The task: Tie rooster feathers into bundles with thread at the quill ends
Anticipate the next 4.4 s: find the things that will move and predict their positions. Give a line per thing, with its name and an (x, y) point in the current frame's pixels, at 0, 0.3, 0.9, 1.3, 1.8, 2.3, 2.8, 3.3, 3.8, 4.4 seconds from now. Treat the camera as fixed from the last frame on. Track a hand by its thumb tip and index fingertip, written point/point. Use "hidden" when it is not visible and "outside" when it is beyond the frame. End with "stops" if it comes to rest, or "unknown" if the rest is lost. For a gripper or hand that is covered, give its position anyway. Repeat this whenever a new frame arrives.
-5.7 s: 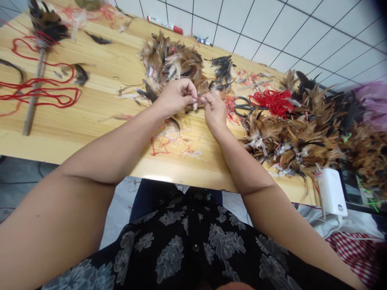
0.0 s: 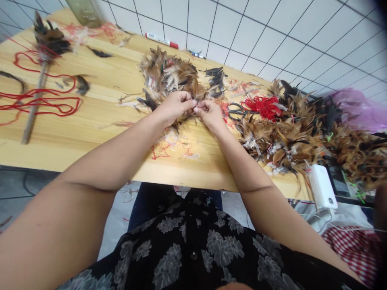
small thread-tied brown feather bundle: (196, 98) (211, 91) (286, 137) (266, 134) (261, 135) hidden hidden hidden hidden hidden
left hand: (197, 104)/(190, 105) (192, 97)/(191, 100) (189, 107)/(189, 109) (192, 107)/(186, 109) (184, 105)/(186, 104) (184, 98)/(187, 95) (191, 91)/(193, 86) (185, 92)/(186, 89) (179, 94)/(179, 91) (182, 100)/(181, 101)
right hand: (186, 106)/(197, 110) (192, 102)/(207, 110) (272, 136)/(272, 149) (251, 139)/(256, 148) (252, 145)/(260, 144) (241, 149)/(237, 152) (195, 131)/(192, 132) (186, 122)/(186, 122) (190, 128)/(187, 127) (191, 127)/(185, 126)

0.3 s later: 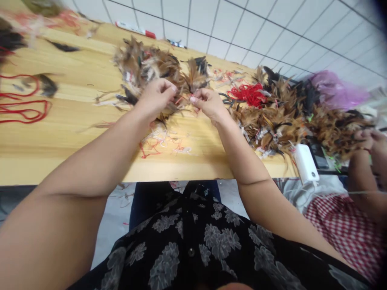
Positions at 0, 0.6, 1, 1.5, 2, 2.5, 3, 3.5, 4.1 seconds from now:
small thread-tied brown feather bundle: (195, 81) (271, 121) (253, 120) (249, 122) hidden hidden hidden hidden hidden
left hand: (176, 89)/(175, 92) (174, 100)/(174, 102) (177, 100)/(171, 103) (168, 99)/(171, 98) (167, 91)/(170, 88) (174, 82)/(175, 78) (168, 85)/(168, 81) (162, 87)/(161, 84) (166, 94)/(165, 95)
right hand: (176, 94)/(194, 102) (258, 122)/(260, 134) (240, 127)/(245, 135) (241, 132)/(249, 130) (231, 137)/(227, 140) (184, 124)/(181, 126) (173, 117)/(173, 117) (179, 122)/(175, 121) (179, 122)/(173, 121)

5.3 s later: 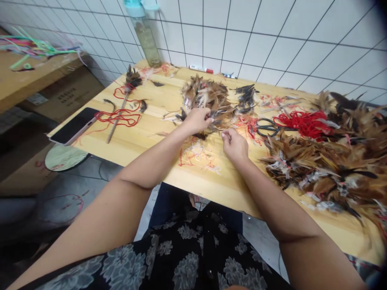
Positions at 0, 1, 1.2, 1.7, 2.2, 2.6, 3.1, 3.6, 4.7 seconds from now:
fan-shaped bunch of brown rooster feathers: (219, 115) (219, 117) (220, 118) (222, 119) (234, 118) (232, 119) (228, 119) (226, 119) (223, 118)
left hand: (210, 121)/(206, 121) (222, 132)/(217, 127) (224, 134)/(217, 129) (230, 131)/(216, 127) (209, 128)/(210, 125) (215, 126)/(211, 124) (234, 128)/(218, 126) (230, 133)/(221, 130) (231, 128)/(220, 127)
right hand: (224, 135)/(220, 135) (217, 130)/(217, 131) (215, 129)/(215, 133) (213, 130)/(217, 134) (228, 120)/(226, 131) (225, 122)/(224, 132) (221, 123)/(221, 133) (218, 130)/(220, 137) (219, 129)/(220, 133)

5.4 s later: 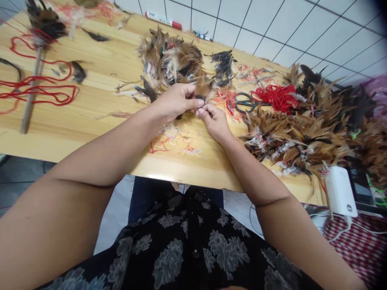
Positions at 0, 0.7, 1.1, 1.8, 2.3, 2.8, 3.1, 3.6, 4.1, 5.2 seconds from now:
fan-shaped bunch of brown rooster feathers: (202, 91) (207, 90) (208, 90) (208, 90) (206, 93) (205, 92) (202, 90) (213, 88) (213, 88) (208, 91)
left hand: (209, 106)/(198, 103) (181, 88)/(181, 87) (186, 104)/(186, 99) (209, 98)/(194, 98) (212, 99)/(196, 100) (211, 108)/(197, 102) (211, 105)/(199, 103) (189, 91)/(188, 88) (179, 104)/(185, 105) (201, 105)/(192, 99)
right hand: (192, 106)/(197, 116) (201, 97)/(203, 110) (201, 98)/(204, 110) (201, 97)/(203, 109) (193, 102)/(201, 114) (193, 104)/(200, 115) (193, 105)/(198, 113) (204, 97)/(206, 110) (204, 95)/(208, 109) (200, 98)/(204, 111)

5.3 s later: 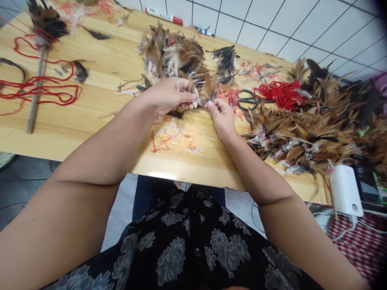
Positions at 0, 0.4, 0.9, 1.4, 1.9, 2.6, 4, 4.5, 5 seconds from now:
fan-shaped bunch of brown rooster feathers: (210, 89) (211, 89) (211, 88) (209, 89) (210, 89) (209, 90) (206, 92) (203, 89) (213, 87)
left hand: (202, 103)/(194, 98) (204, 114)/(201, 102) (208, 103)/(199, 96) (209, 100)/(200, 95) (209, 94)/(199, 86) (205, 99)/(204, 92) unknown
right hand: (202, 95)/(207, 109) (201, 93)/(208, 109) (204, 93)/(209, 109) (198, 97)/(208, 112) (199, 97)/(209, 111) (193, 100)/(210, 113) (204, 110)/(202, 113) (189, 109)/(199, 114) (201, 98)/(206, 112)

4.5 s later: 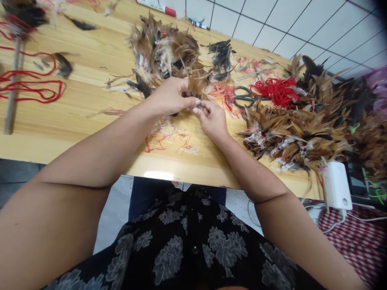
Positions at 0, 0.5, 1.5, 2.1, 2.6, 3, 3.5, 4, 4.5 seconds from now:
fan-shaped bunch of brown rooster feathers: (198, 85) (208, 84) (210, 85) (205, 87) (207, 85) (205, 86) (209, 86) (208, 83) (204, 87)
left hand: (197, 106)/(197, 101) (187, 88)/(183, 84) (183, 92)/(177, 92) (205, 111)/(194, 102) (206, 101)/(195, 95) (206, 101)/(196, 97) (200, 106)/(197, 100) (208, 105)/(197, 97) (208, 107)/(194, 101)
right hand: (184, 106)/(194, 112) (196, 95)/(202, 109) (199, 94)/(201, 107) (193, 96)/(204, 112) (195, 97)/(198, 107) unknown

